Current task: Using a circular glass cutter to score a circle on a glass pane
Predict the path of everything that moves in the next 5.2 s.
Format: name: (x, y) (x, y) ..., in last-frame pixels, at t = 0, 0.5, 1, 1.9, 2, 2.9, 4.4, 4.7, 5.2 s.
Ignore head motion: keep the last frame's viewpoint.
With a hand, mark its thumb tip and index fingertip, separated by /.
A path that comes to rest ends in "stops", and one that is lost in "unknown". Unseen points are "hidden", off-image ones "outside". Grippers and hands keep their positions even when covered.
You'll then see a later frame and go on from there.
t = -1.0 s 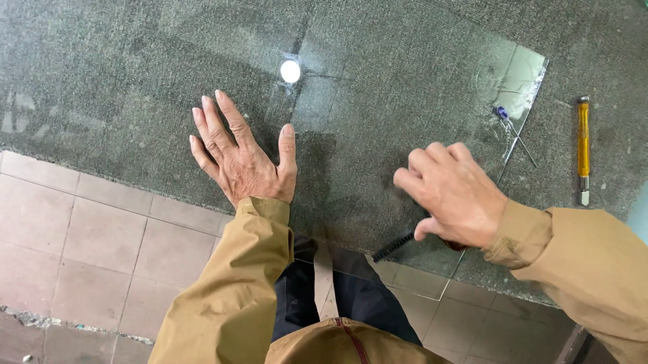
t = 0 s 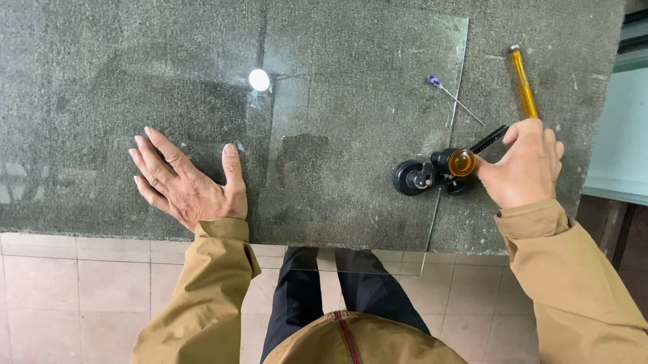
black circular glass cutter with amber knob: (448, 166) (450, 176) (450, 184) (422, 188) (420, 188) (291, 100) (322, 132) (409, 210) (436, 239)
yellow pen-style glass cutter: (524, 89) (524, 89) (524, 89) (524, 89) (524, 89) (468, 165) (525, 152) stops
left hand: (231, 146)/(149, 132) (229, 146)/(152, 133) (229, 144)/(153, 131) (418, 204)/(417, 163) (416, 204)/(413, 169) (294, 125)/(279, 109) (317, 156)/(309, 127) (388, 231)/(395, 211) (411, 258)/(421, 234)
right hand: (472, 160)/(510, 141) (464, 178)/(504, 178) (461, 190)/(497, 196) (406, 182)/(419, 170) (403, 182)/(418, 167) (489, 181)/(492, 177) (491, 197)/(495, 194) (465, 198)/(451, 199) (465, 216)/(461, 229)

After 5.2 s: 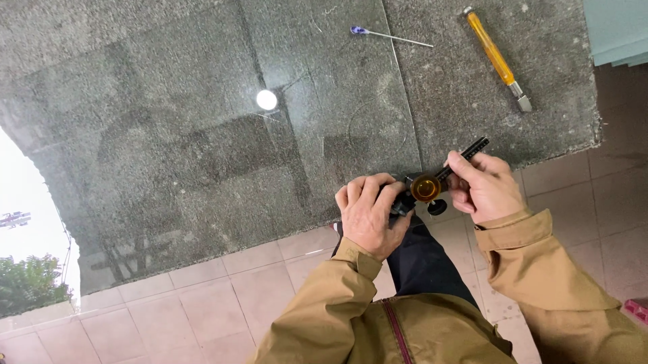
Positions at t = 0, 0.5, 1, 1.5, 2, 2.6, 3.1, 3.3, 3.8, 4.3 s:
black circular glass cutter with amber knob: (426, 188) (429, 189) (431, 187) (434, 192) (437, 213) (433, 221) (411, 176) (407, 176) (403, 170) (437, 187)
left hand: (407, 215)/(403, 189) (399, 219)/(391, 172) (423, 218)/(387, 177) (410, 210)/(391, 181) (402, 207)/(390, 181) (384, 207)/(386, 181) (396, 198)/(384, 178) (401, 198)/(381, 178) (401, 199)/(383, 176) (405, 201)/(388, 176)
right hand: (450, 153)/(451, 168) (453, 158)/(459, 170) (457, 155)/(464, 162) (472, 159)/(477, 164) (491, 209)/(487, 209) (476, 222)/(479, 227) (420, 113)/(424, 118) (404, 109)/(409, 110) (394, 104)/(399, 110) (478, 154)/(481, 155)

